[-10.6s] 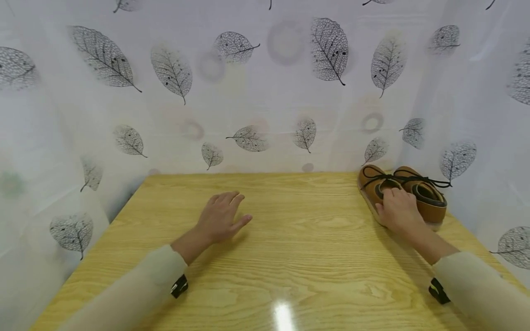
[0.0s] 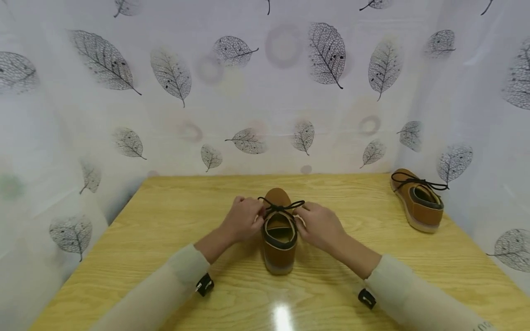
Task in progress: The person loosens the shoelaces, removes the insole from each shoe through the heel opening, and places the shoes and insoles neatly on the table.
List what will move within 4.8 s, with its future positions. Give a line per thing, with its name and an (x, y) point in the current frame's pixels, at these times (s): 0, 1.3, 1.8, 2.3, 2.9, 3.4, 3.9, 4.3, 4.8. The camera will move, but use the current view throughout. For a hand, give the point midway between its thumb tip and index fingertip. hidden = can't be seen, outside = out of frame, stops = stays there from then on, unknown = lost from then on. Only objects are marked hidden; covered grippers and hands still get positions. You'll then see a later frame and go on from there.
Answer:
left hand: (262, 217) (255, 213) (256, 217) (252, 215) (249, 214) stops
right hand: (294, 218) (307, 220) (308, 226) (310, 221) (314, 217) (315, 216) (317, 215) stops

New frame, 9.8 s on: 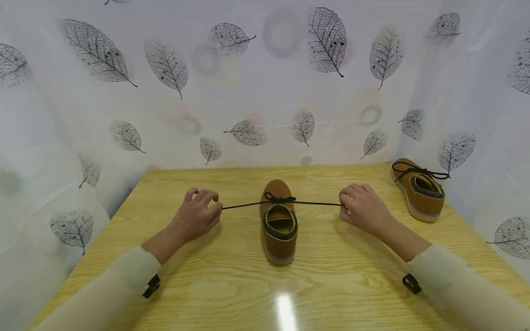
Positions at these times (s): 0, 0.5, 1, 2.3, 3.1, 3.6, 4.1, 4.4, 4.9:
left hand: (218, 210) (217, 211) (218, 213) (211, 214) (207, 212) (202, 212) stops
right hand: (345, 206) (348, 206) (347, 210) (353, 208) (355, 207) (360, 207) (362, 207) stops

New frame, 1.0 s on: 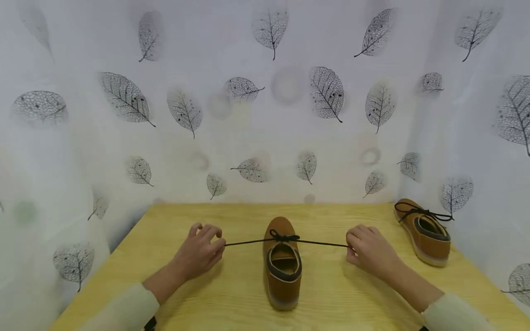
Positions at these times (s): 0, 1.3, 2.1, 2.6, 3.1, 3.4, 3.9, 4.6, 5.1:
left hand: (222, 243) (215, 244) (211, 242) (207, 242) (206, 243) (204, 242) stops
right hand: (351, 245) (358, 243) (360, 242) (365, 242) (367, 242) (369, 242) (370, 241) (376, 241) (380, 240)

